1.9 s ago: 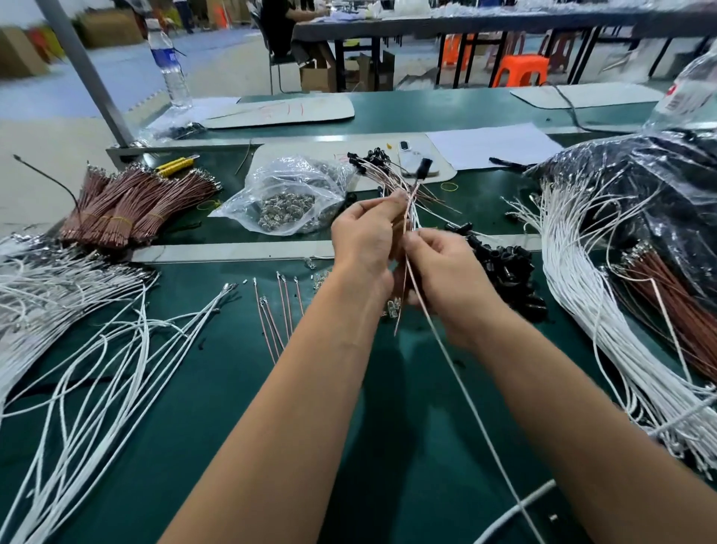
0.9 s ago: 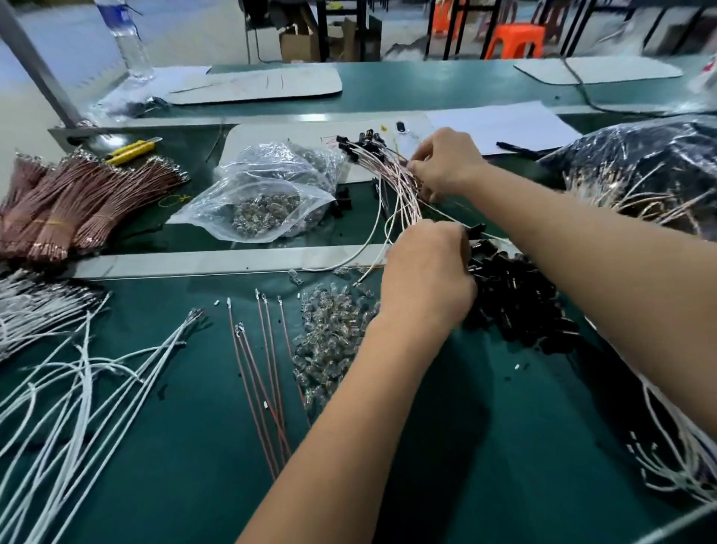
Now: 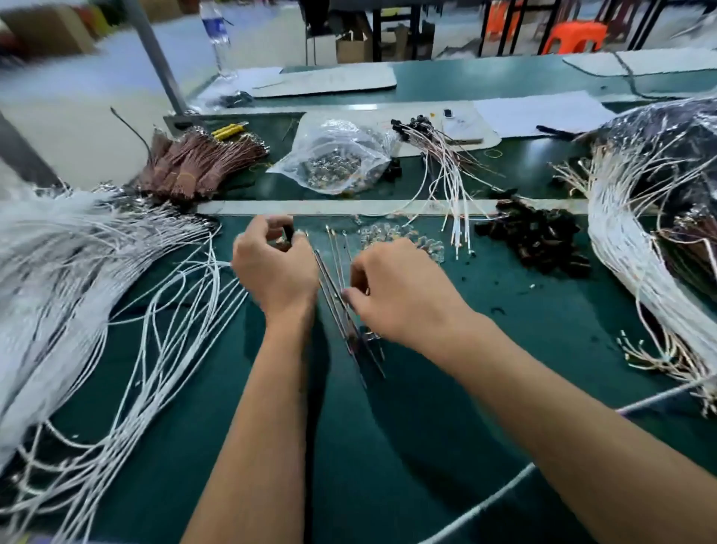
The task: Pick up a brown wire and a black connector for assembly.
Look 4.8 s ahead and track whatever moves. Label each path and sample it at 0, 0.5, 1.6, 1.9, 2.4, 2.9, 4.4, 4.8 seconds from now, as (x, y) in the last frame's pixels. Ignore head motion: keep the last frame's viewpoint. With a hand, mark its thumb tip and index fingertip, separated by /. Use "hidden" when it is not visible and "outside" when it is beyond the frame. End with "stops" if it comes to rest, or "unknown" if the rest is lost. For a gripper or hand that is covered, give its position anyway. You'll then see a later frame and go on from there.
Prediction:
small black connector: (288, 232) (269, 225) (443, 255) (448, 257) (456, 260) (432, 237) hidden hidden
short brown wire: hidden hidden (540, 217) (548, 213) (505, 216) (408, 206) hidden hidden
left hand: (295, 233)/(292, 222) (273, 227)/(272, 218) (447, 267)/(429, 253) (452, 268)/(437, 260) (468, 272)/(447, 257) (449, 240)/(429, 236) (212, 309)/(209, 304) (227, 323)/(226, 309)
right hand: (345, 288)/(366, 295) (350, 281)/(369, 292) (521, 226)/(537, 210) (509, 229)/(525, 216) (463, 244)/(469, 246) (439, 262)/(440, 274) (232, 307)/(225, 309) (260, 294)/(256, 285)

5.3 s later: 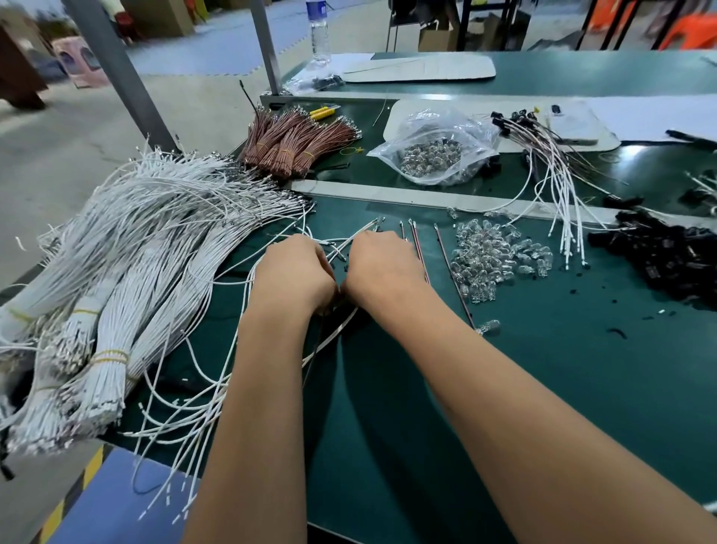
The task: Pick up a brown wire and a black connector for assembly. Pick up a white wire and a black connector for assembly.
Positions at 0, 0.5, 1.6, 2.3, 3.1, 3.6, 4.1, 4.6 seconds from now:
small black connector: hidden hidden hidden hidden hidden (572, 255) (573, 246) (590, 257)
short brown wire: hidden hidden (478, 399) (445, 356) (543, 372) (537, 381) (576, 377) (588, 373)
long white wire: (336, 333) (337, 336) (562, 350) (630, 271) (564, 235) (650, 206) (623, 228) (630, 219)
left hand: (324, 300)/(332, 287) (350, 311)/(348, 295) (556, 288)/(544, 268) (491, 258)/(479, 242) (567, 272)/(569, 261) (594, 275)/(575, 256) (567, 238)/(570, 233) (599, 252)/(586, 243)
right hand: (351, 281)/(359, 262) (369, 269)/(373, 262) (496, 230)/(521, 246) (601, 175)/(610, 177) (566, 266)/(575, 299) (601, 257)/(597, 269) (576, 276)/(561, 293) (581, 275)/(573, 293)

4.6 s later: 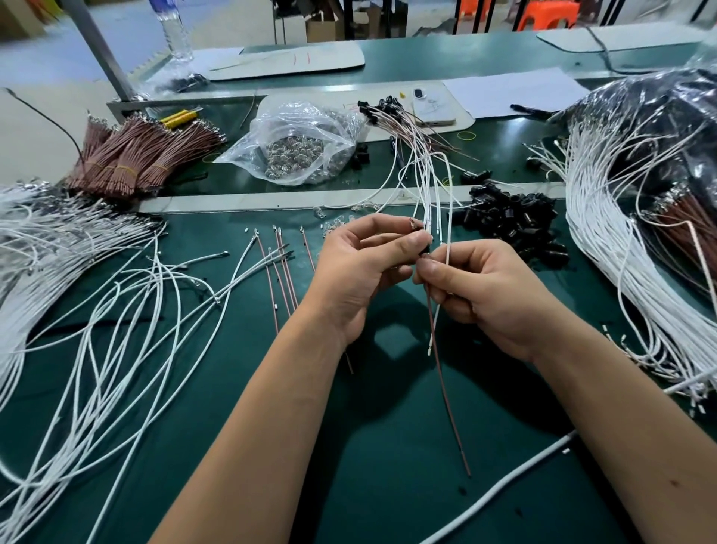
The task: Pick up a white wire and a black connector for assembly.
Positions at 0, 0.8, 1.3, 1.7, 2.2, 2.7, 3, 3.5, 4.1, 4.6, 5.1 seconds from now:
small black connector: (423, 246) (428, 266) (429, 264) (424, 259) (425, 256) (419, 251) (421, 251) (428, 257) (431, 251) stops
short brown wire: (438, 365) (372, 377) (347, 367) (335, 354) (324, 349) hidden hidden hidden hidden hidden hidden
long white wire: (450, 202) (548, 186) (530, 185) (527, 195) (530, 201) (530, 198) (536, 184) (534, 188) (533, 191) (532, 196) (519, 198)
left hand: (428, 241)/(420, 232) (425, 280)/(414, 262) (426, 273)/(416, 262) (422, 262)/(418, 257) (422, 261)/(416, 255) (414, 270)/(414, 251) (413, 265)/(413, 250) (419, 271)/(414, 259) (421, 264)/(418, 250) (423, 265)/(415, 254) (435, 261)/(418, 250)
right hand: (421, 265)/(417, 284) (494, 215)/(483, 203) (473, 228)/(461, 220) (461, 233)/(462, 231) (457, 233)/(460, 234) (444, 241)/(458, 240) (445, 240)/(459, 241) (446, 239)/(462, 240) (455, 241)/(465, 237) (452, 228)/(456, 237) (443, 241)/(446, 244)

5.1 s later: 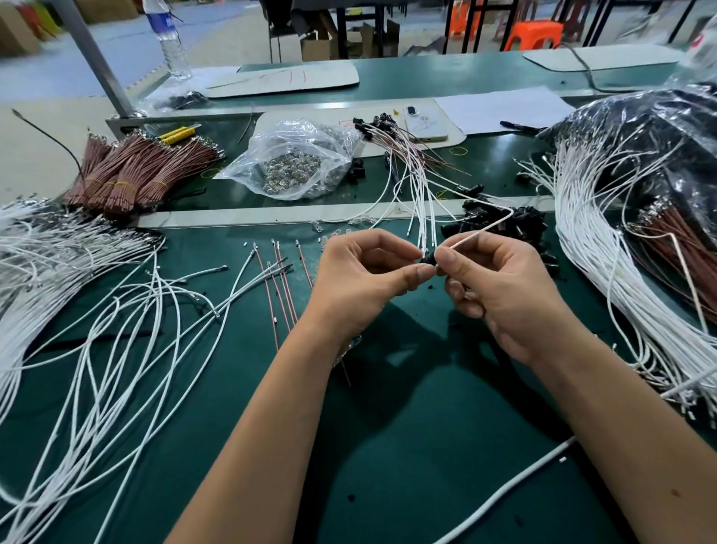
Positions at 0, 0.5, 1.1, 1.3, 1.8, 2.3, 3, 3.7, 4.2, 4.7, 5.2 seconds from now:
small black connector: (429, 260) (475, 232) (413, 259) (411, 253) (375, 217) (415, 250) (411, 247) (417, 255) (420, 251) (421, 255) (423, 248)
short brown wire: hidden (409, 313) (479, 367) (469, 362) (412, 336) (393, 377) (379, 374) (378, 377) (383, 372) (392, 371) (397, 368)
long white wire: (510, 212) (477, 229) (416, 239) (415, 239) (384, 235) (422, 419) (379, 454) stops
left hand: (431, 273)/(414, 262) (437, 338)/(442, 297) (430, 278)/(426, 260) (428, 274)/(422, 256) (386, 235)/(385, 215) (416, 269)/(410, 254) (408, 267)/(407, 251) (422, 278)/(414, 257) (428, 274)/(417, 256) (415, 246)/(417, 236) (429, 261)/(416, 244)
right hand: (438, 254)/(441, 256) (483, 220)/(475, 233) (417, 255)/(428, 257) (424, 260)/(424, 260) (411, 319)/(410, 312) (403, 294)/(400, 309) (405, 284)/(407, 300) (408, 290)/(414, 293) (413, 272)/(416, 288) (413, 283)/(422, 294) (420, 273)/(421, 290)

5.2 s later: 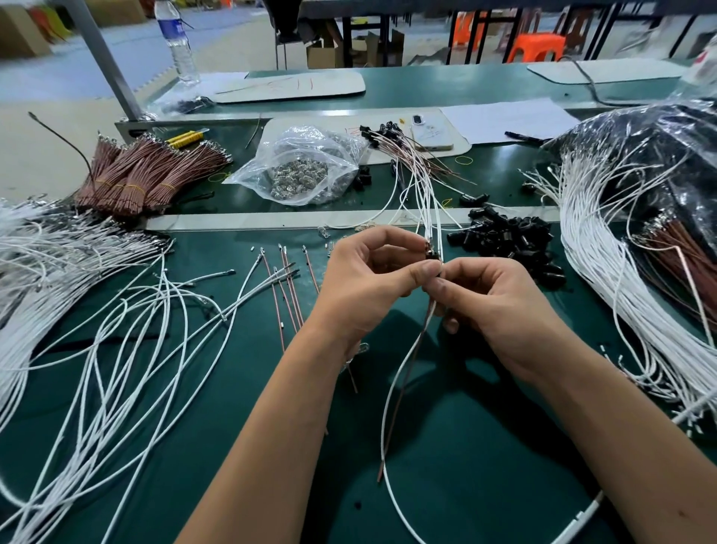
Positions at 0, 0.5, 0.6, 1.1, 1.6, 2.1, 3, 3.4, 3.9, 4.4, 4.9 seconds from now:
small black connector: (431, 257) (427, 269) (427, 269) (428, 264) (424, 268) (425, 267) (428, 271) (430, 267) (427, 259) (432, 259) (437, 266)
short brown wire: (404, 376) (422, 384) (424, 386) (422, 383) (414, 387) (428, 386) (420, 390) (420, 390) (415, 380) (411, 373) (412, 369)
long white wire: (383, 462) (378, 469) (380, 475) (380, 474) (376, 475) (380, 477) (380, 478) (383, 487) (383, 489) (384, 484) (385, 478)
left hand: (437, 270)/(425, 253) (426, 252)/(421, 254) (426, 252)/(421, 255) (388, 228)/(415, 243) (413, 252)/(422, 249) (412, 252)/(421, 250) (418, 255)/(422, 254) (428, 278)/(423, 258) (427, 272)/(419, 252) (434, 283)/(418, 252) (440, 291)/(424, 256)
right hand: (429, 282)/(429, 299) (424, 285)/(418, 291) (424, 287)/(419, 292) (428, 291)/(429, 296) (423, 295)/(426, 301) (427, 294)/(425, 298) (423, 298)/(433, 303) (420, 297)/(432, 304) (418, 300)/(433, 304) (421, 299)/(434, 302) (425, 295)/(442, 298)

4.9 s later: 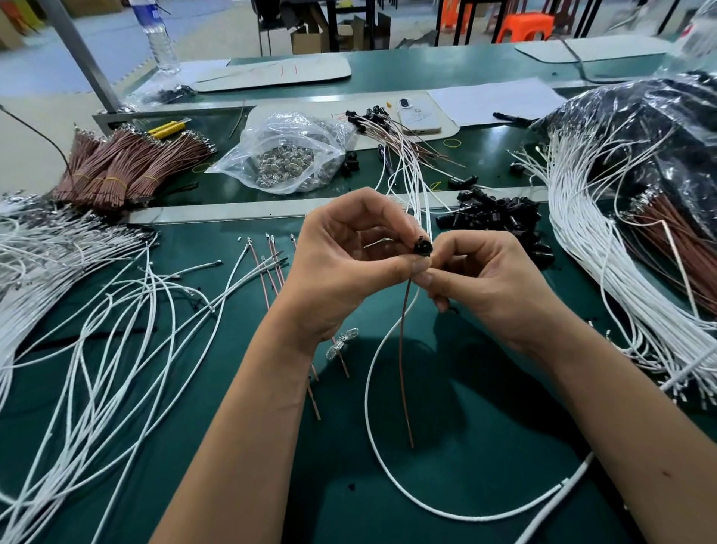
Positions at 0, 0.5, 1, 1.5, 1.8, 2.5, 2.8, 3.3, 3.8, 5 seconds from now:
small black connector: (423, 247) (424, 246) (419, 252) (420, 255) (420, 246) (412, 243) (414, 246) (417, 244) (411, 235) (415, 249)
short brown wire: (401, 350) (395, 346) (401, 342) (403, 344) (402, 349) (414, 350) (411, 352) (407, 350) (409, 344) (427, 352)
left hand: (428, 271)/(410, 237) (429, 271)/(406, 241) (421, 272)/(398, 242) (423, 275)/(400, 247) (425, 269)/(401, 242) (420, 261)/(405, 227) (422, 265)/(405, 229) (421, 265)/(396, 228) (420, 258)/(394, 220) (412, 243)/(401, 238)
right hand: (413, 276)/(430, 279) (407, 281)/(430, 283) (411, 269)/(414, 262) (418, 270)/(423, 263) (417, 269)/(427, 272) (420, 268)/(417, 271) (418, 269)/(417, 270) (416, 268)/(416, 267) (420, 264)/(417, 267) (420, 264)/(416, 257)

